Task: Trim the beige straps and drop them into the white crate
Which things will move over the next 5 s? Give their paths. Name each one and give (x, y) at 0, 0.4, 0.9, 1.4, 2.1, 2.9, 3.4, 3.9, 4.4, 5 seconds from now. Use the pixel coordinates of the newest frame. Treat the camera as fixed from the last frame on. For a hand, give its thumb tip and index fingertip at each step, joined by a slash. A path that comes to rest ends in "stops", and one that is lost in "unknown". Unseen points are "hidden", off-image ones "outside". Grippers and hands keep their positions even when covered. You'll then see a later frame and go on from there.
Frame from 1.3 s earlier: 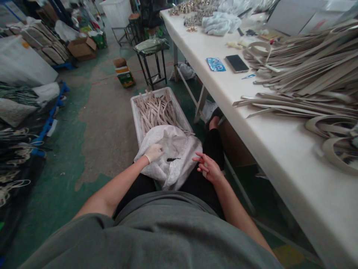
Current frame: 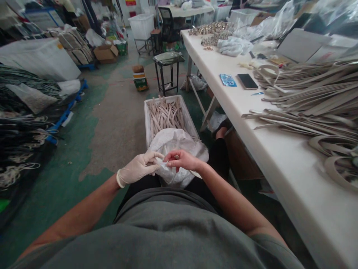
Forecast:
beige strap: (194, 173) (202, 165) (196, 162) (185, 157) (185, 171) (189, 170) (189, 171) (195, 169) (190, 170) (175, 170)
clear plastic sleeve: (161, 162) (164, 160) (156, 159) (105, 127) (165, 155) (150, 153) (150, 153) (139, 151) (143, 157) (147, 160)
left hand: (161, 168)/(165, 160) (161, 169)/(162, 173) (154, 160)/(153, 164) (136, 137)/(137, 144) (174, 157)/(175, 158) (160, 145)/(162, 150) (162, 148)/(165, 152) (150, 150)/(153, 152) (149, 155)/(153, 156) (153, 157)/(158, 157)
right hand: (166, 165)/(165, 163) (170, 154)/(170, 156) (168, 143)/(166, 145) (171, 128)/(164, 125) (171, 139)/(170, 136) (173, 159)/(178, 167) (170, 159)/(174, 167) (165, 155)/(160, 149) unknown

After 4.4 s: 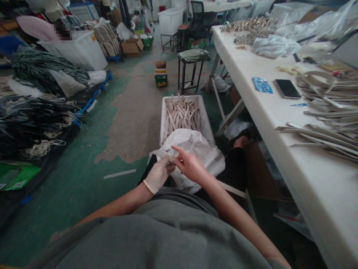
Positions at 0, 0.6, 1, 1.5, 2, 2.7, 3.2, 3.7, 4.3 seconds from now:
beige strap: (207, 178) (190, 175) (179, 164) (177, 162) (178, 171) (181, 194) (187, 195) (190, 197) (192, 192)
clear plastic sleeve: (160, 155) (163, 159) (161, 154) (167, 158) (168, 158) (176, 189) (185, 196) (188, 198) (192, 195)
left hand: (166, 154)/(169, 156) (168, 157)/(174, 158) (166, 151)/(168, 152) (170, 153)/(173, 154) (173, 155)/(177, 156) (162, 132)/(166, 131) (196, 165)/(198, 169) unknown

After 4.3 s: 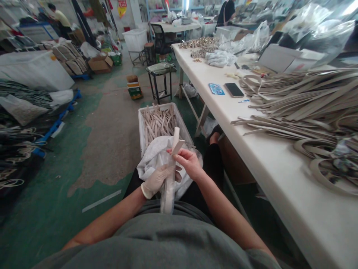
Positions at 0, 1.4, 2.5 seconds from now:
right hand: (174, 155)/(171, 155) (191, 150)/(190, 147) (163, 152)/(161, 156)

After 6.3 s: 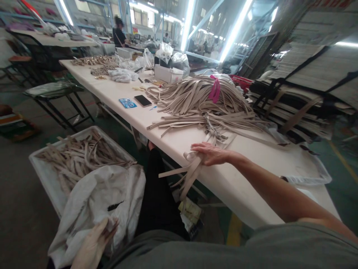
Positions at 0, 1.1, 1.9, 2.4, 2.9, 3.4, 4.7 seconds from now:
bunch of beige straps: (193, 162) (88, 180) (126, 222) (111, 214) (127, 215) (132, 206) (107, 216)
clear plastic sleeve: (112, 224) (121, 194) hidden hidden (84, 221) (81, 222) (27, 256)
beige strap: hidden hidden hidden hidden hidden (110, 209) (66, 239)
left hand: (108, 222)/(110, 221) (116, 191)/(125, 186) (93, 202)/(94, 196) (82, 202)/(88, 195) (79, 215)/(86, 211) (73, 220)/(78, 216) (34, 247)/(46, 243)
right hand: (204, 164)/(191, 152) (109, 181)/(118, 175) (139, 238)/(137, 222) (101, 222)/(103, 222) (119, 219)/(118, 232) (123, 209)/(129, 215) (94, 231)/(107, 234)

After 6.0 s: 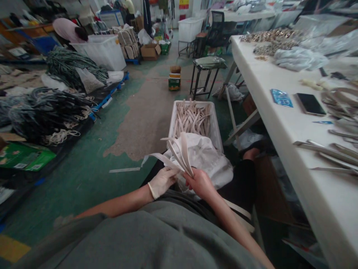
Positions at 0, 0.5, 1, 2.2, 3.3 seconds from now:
bunch of beige straps: (189, 172) (193, 172) (205, 179) (229, 188) (223, 192)
clear plastic sleeve: (147, 158) (161, 161) (165, 160) (165, 158) (171, 169)
beige strap: (171, 164) (176, 166) (184, 170) (196, 173) (172, 170)
left hand: (177, 167)/(174, 167) (181, 168)/(177, 169) (180, 165)/(177, 165) (177, 162)/(173, 162) (169, 156)/(175, 159)
right hand: (187, 175)/(189, 183) (191, 177)/(192, 184) (197, 181)/(199, 188) (226, 192)/(227, 198) (207, 195)/(207, 198)

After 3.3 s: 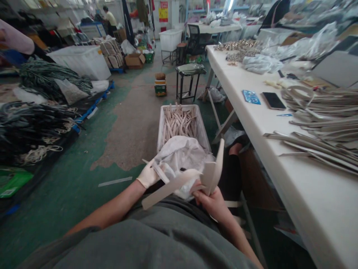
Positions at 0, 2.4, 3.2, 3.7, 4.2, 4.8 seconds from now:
bunch of beige straps: (206, 187) (231, 164) (229, 181) (215, 165) (212, 143) (230, 139)
clear plastic sleeve: hidden hidden hidden (187, 148) (195, 150) (203, 149)
left hand: (157, 159)/(163, 162) (192, 134)/(190, 139) unknown
right hand: (192, 191)/(193, 194) (219, 163)/(216, 163) (215, 180)/(211, 182) (204, 163)/(197, 165) (197, 143)/(199, 144) (220, 125)/(221, 129)

